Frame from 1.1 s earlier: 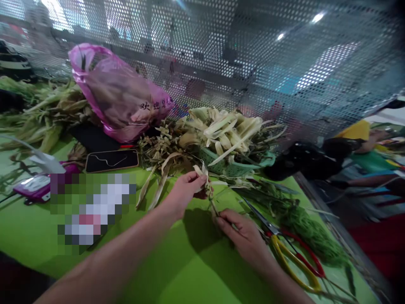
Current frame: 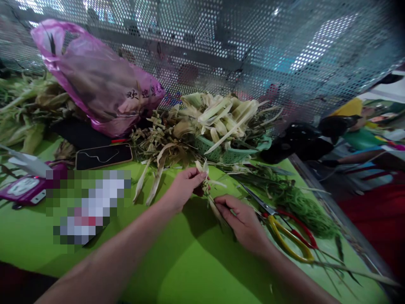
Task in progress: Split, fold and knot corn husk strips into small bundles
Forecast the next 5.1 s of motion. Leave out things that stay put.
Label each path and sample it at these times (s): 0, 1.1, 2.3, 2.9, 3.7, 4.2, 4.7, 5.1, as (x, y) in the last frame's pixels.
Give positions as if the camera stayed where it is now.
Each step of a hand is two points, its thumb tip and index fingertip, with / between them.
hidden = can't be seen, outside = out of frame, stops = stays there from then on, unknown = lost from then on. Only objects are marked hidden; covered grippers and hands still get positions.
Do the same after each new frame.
knotted corn husk bundle: (208, 187) (227, 196) (233, 197) (237, 199) (226, 199) (227, 202) (220, 197) (218, 195)
left hand: (210, 173)/(207, 180) (229, 206)/(228, 204) (226, 194)/(224, 204) (219, 209)/(218, 214) (226, 202)/(226, 199) (225, 207)/(226, 206) (225, 194)/(218, 195) (219, 185)/(213, 185)
right hand: (218, 204)/(212, 207) (231, 195)/(230, 195) (239, 190)/(239, 190) (246, 191)/(246, 190) (234, 196)/(234, 201) (233, 199)/(232, 201) (228, 199)/(227, 198) (219, 204)/(222, 199)

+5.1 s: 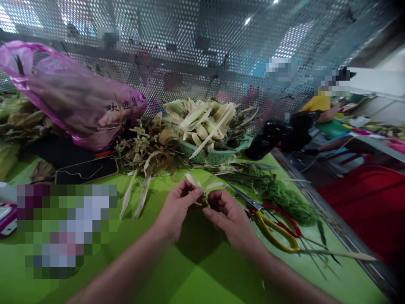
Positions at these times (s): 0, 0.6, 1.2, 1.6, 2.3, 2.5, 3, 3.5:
knotted corn husk bundle: (203, 198) (199, 200) (198, 199) (198, 200) (215, 206) (214, 204) (214, 207) (211, 207)
left hand: (202, 188)/(198, 189) (200, 188)/(194, 191) (199, 187)/(194, 189) (198, 189)/(195, 191) (216, 205)/(216, 210) (217, 205)/(218, 205) (219, 207)/(213, 208) (216, 207)/(208, 205)
right hand: (205, 207)/(208, 202) (205, 210)/(206, 215) (206, 211)/(207, 214) (205, 214)/(204, 214) (219, 199)/(221, 200) (220, 199)/(223, 201) (218, 202)/(220, 204) (218, 202)/(218, 202)

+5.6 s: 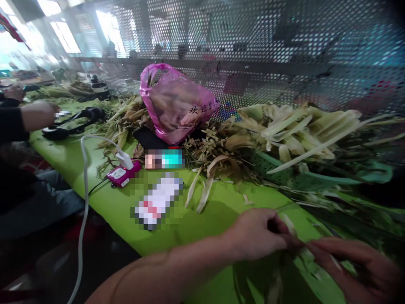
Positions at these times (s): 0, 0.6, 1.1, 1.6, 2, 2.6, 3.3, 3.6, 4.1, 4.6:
knotted corn husk bundle: (297, 245) (304, 243) (298, 256) (291, 284) (291, 285) (273, 260) stops
pale corn husk strip: (204, 196) (204, 196) (204, 196) (204, 196) (201, 200) (285, 217) (292, 216) (300, 229) (313, 223) (309, 222)
left hand: (307, 250)/(286, 241) (301, 256)/(302, 251) (308, 256)/(298, 249) (292, 262)/(300, 249) (299, 264)/(304, 245) (276, 204)/(285, 216) (302, 228)/(292, 227) (286, 219)/(277, 203) (308, 234)/(313, 240) (303, 230)/(306, 231)

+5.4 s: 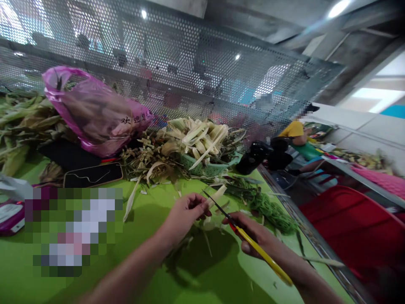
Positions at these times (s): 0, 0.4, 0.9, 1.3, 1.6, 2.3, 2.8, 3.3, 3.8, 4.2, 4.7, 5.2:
pale corn husk strip: (213, 198) (204, 199) (207, 202) (208, 201) (204, 195) stops
scissors with yellow and red handles: (246, 236) (247, 225) (252, 223) (259, 221) stops
left hand: (210, 202)/(207, 206) (208, 200)/(207, 202) (209, 208)/(210, 195) (208, 201)/(208, 215) (209, 206)/(206, 213) (212, 207)/(209, 212) (210, 211)/(206, 212) (211, 213)/(206, 213) (213, 212)/(208, 215) (208, 210)/(205, 213) (208, 215)/(204, 212) (207, 211)/(205, 214)
right hand: (236, 241)/(223, 220) (240, 226)/(235, 214) (221, 204)/(217, 197) (223, 215)/(217, 213) (213, 219)/(208, 217) (211, 212)/(213, 212) (213, 213)/(211, 212) (213, 211)/(212, 214) (213, 212)/(213, 213) (213, 213)/(210, 212) (213, 211)/(212, 214) (214, 212)/(211, 209)

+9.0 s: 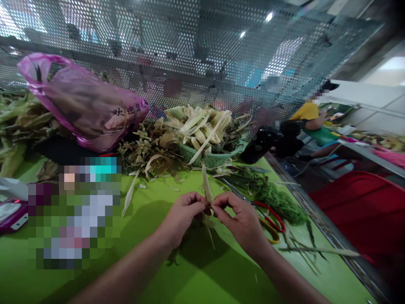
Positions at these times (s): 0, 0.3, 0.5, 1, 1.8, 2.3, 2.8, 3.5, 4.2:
pale corn husk strip: (207, 188) (207, 188) (203, 188) (208, 189) (217, 196) (212, 186) (210, 184) (212, 187) (202, 193)
scissors with yellow and red handles: (264, 215) (264, 215) (264, 215) (264, 215) (264, 215) (252, 211) (257, 209) (245, 237) (244, 224)
left hand: (210, 204)/(206, 206) (211, 204)/(206, 206) (207, 202)/(203, 206) (209, 204)/(208, 206) (211, 203)/(209, 204) (204, 196)/(204, 200) (201, 194)/(202, 199) (206, 195)/(204, 199) (207, 195)/(204, 200)
right hand: (215, 205)/(214, 208) (215, 203)/(215, 202) (214, 205)/(212, 202) (214, 204)/(215, 206) (215, 201)/(215, 204) (249, 207)/(243, 201) (265, 218)/(257, 198) (241, 246)/(223, 216) (232, 224)/(227, 210)

